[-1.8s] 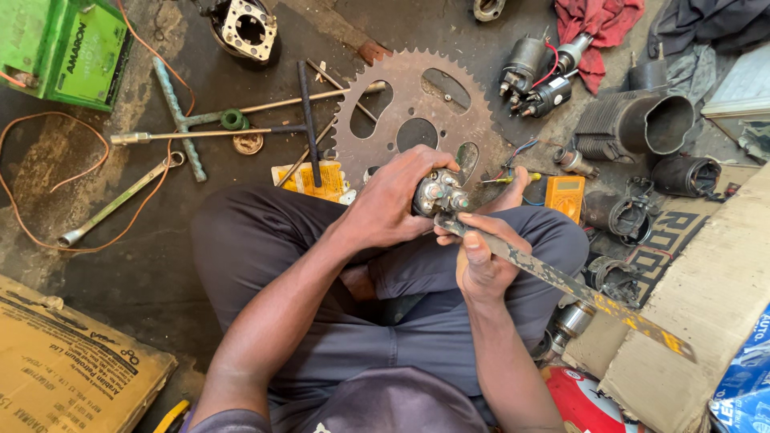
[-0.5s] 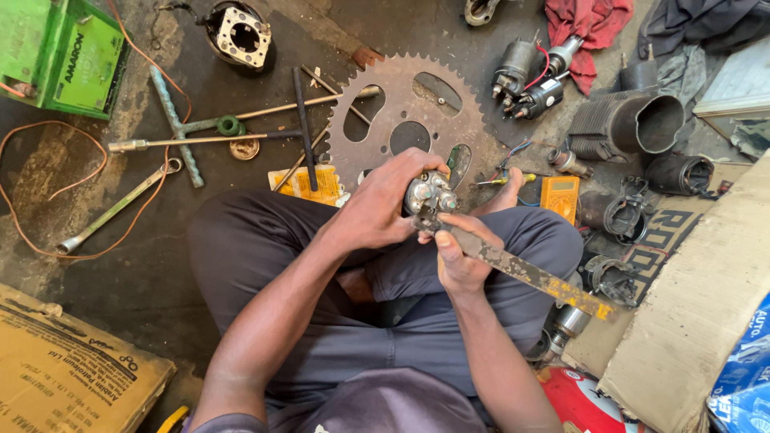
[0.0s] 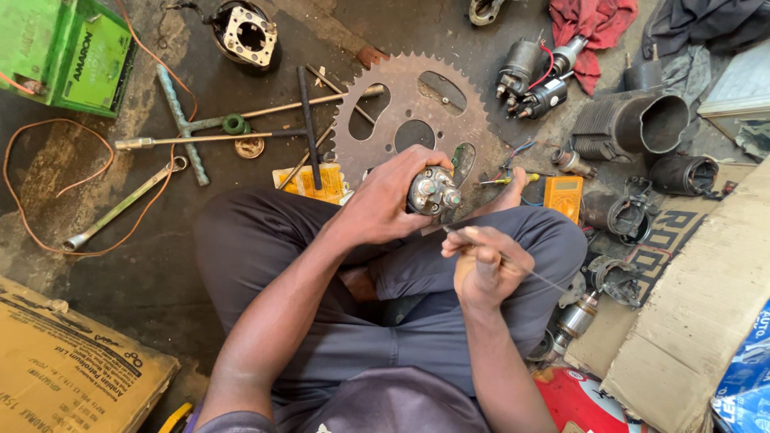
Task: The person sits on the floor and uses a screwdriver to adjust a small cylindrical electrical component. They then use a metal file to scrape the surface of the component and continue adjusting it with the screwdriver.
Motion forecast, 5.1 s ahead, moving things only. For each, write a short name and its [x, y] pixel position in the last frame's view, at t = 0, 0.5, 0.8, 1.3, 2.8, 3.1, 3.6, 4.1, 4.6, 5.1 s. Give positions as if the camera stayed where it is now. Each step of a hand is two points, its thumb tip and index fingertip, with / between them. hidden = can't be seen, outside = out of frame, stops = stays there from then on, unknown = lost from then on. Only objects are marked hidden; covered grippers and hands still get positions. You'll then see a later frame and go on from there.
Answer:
yellow and black hacksaw blade: [523, 268] [509, 310] [503, 313] [497, 311] [535, 314] [554, 310] [497, 323] [549, 312] [587, 293] [540, 314]
right hand: [487, 259]/[469, 233] [449, 237]/[455, 222] [451, 232]/[451, 218] [444, 228]/[448, 214] [453, 227]/[456, 218] [457, 228]/[459, 216] [459, 241]/[456, 224] [458, 231]/[460, 219] [465, 229]/[461, 212] [446, 238]/[449, 227]

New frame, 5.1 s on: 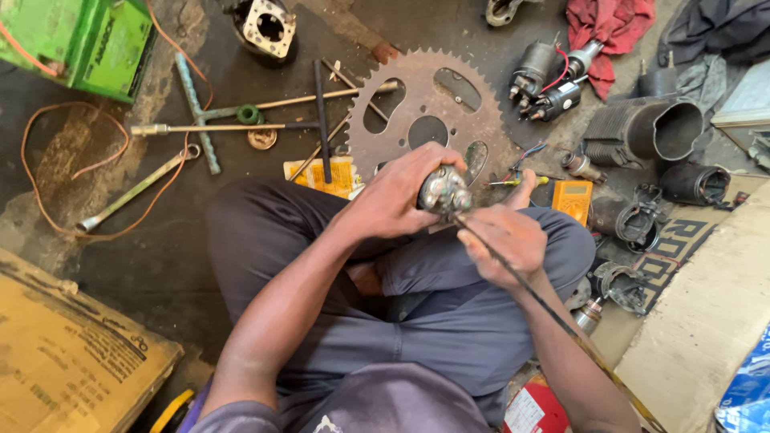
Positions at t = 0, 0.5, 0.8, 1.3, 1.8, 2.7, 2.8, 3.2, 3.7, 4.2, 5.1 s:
cylindrical starter solenoid: [444, 192] [444, 195] [443, 193] [445, 191] [444, 190] [444, 188] [443, 189] [441, 187] [442, 184] [440, 188] [414, 200]
yellow and black hacksaw blade: [553, 315] [535, 321] [531, 309] [485, 315] [515, 318] [541, 316] [537, 319] [489, 314] [653, 236] [581, 65] hidden
left hand: [441, 214]/[460, 165] [438, 219]/[462, 169] [438, 219]/[463, 168] [440, 213]/[460, 163] [437, 212]/[458, 161] [434, 213]/[458, 163] [433, 214]/[457, 164] [432, 212]/[457, 164] [447, 218]/[463, 153] [454, 222]/[453, 159] [388, 233]/[343, 133]
right hand: [461, 235]/[464, 225] [457, 250]/[462, 236] [464, 237]/[470, 225] [456, 233]/[463, 219] [470, 234]/[478, 221] [462, 226]/[466, 214] [458, 226]/[463, 214] [465, 228]/[468, 216] [556, 195]/[559, 187] [513, 168]/[516, 156] [480, 160]/[485, 163]

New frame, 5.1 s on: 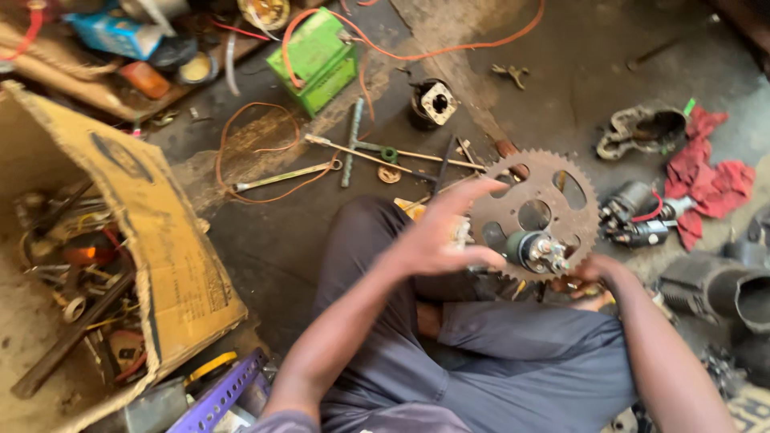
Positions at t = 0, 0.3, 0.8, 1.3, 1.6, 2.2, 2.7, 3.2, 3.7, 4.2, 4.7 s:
ratchet wrench with socket extension: hidden hidden hidden hidden hidden hidden hidden hidden hidden outside [443, 169]
yellow-brown cardboard box of tools: [90, 271] [63, 296] [51, 306] outside [26, 322] [68, 292] [100, 293] [117, 283] [136, 283] [169, 225] [169, 225]
left hand: [497, 263]/[494, 181] [171, 205]/[97, 201] [224, 209]/[122, 206] [195, 236]/[113, 233] [382, 134]/[362, 110] [180, 313]/[181, 305] [184, 368]/[192, 350] [232, 295]/[238, 280] [152, 264]/[163, 263] outside/[19, 167] [437, 95]/[469, 119]
right hand: [554, 274]/[558, 280] [595, 232]/[601, 246] [402, 231]/[411, 233] [227, 273]/[182, 254] [248, 261]/[218, 262] [256, 262]/[226, 261] [258, 268]/[229, 265] [255, 264]/[223, 262] [264, 262]/[232, 259] [259, 262]/[239, 225] [673, 179]/[560, 107]

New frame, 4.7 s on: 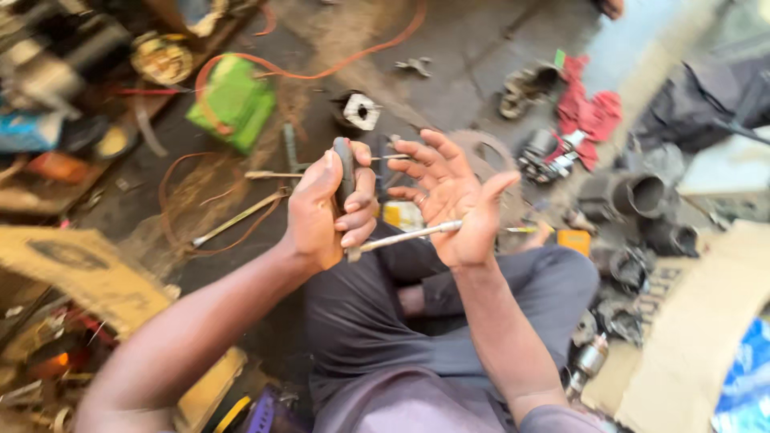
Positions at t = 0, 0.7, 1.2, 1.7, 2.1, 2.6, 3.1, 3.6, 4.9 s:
ratchet wrench with socket extension: [348, 210] [530, 227] [557, 276] [564, 261] [520, 193] [509, 181] [529, 195] [548, 302] [508, 359]
left hand: [323, 151]/[358, 162] [479, 243]/[473, 238] [459, 248]/[441, 215] [461, 237]/[466, 198] [450, 235]/[459, 195] [456, 237]/[461, 198] stops
right hand: [522, 175]/[431, 134] [526, 232]/[508, 213] [548, 278]/[535, 271] [551, 269]/[563, 261] [505, 216]/[517, 207] [492, 213]/[501, 200] [510, 223]/[521, 213] [532, 313]/[535, 310] [494, 229]/[498, 225]

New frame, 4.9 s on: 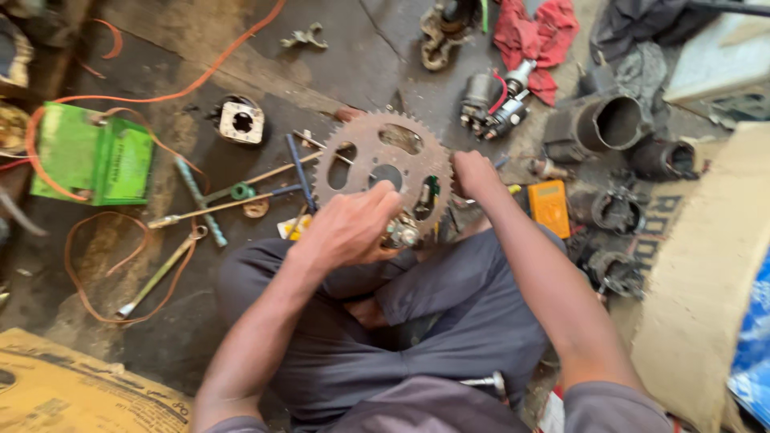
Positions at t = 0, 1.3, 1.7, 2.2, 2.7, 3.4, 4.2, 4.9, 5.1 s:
yellow and black hacksaw blade: hidden [551, 244] [542, 226] [529, 139] [452, 91] [427, 95] [409, 95] [452, 96] [475, 98]
left hand: [402, 249]/[390, 210] [395, 250]/[404, 206] [398, 248]/[404, 207] [398, 250]/[402, 205] [393, 250]/[400, 203] [388, 245]/[398, 197] [387, 249]/[404, 202] stops
right hand: [458, 181]/[462, 176] [454, 223]/[461, 220] [443, 219]/[450, 214] [440, 190]/[437, 172] [414, 171]/[404, 152] [398, 192]/[402, 177] [396, 200]/[397, 179] [406, 187]/[409, 172] [415, 178]/[417, 163]

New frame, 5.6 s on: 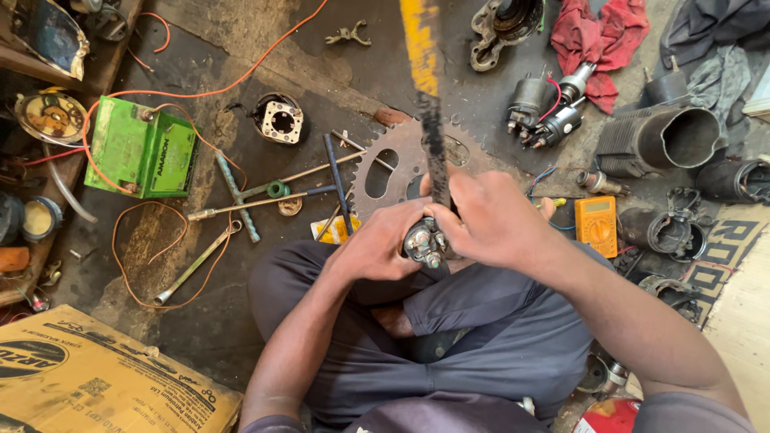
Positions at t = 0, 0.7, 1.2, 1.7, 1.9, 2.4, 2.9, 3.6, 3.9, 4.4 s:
yellow and black hacksaw blade: [430, 108] [477, 107] [530, 95] [431, 88] [384, 97] [471, 119] [482, 97] [476, 103] [546, 103] [620, 181]
right hand: [433, 211]/[432, 183] [436, 197]/[438, 181] [454, 186]/[463, 172] [427, 200]/[428, 177] [422, 203]/[422, 179] [440, 178]/[438, 166] [441, 204]/[445, 184] [433, 188]/[435, 174] [469, 165]/[474, 148] [494, 207]/[505, 188]

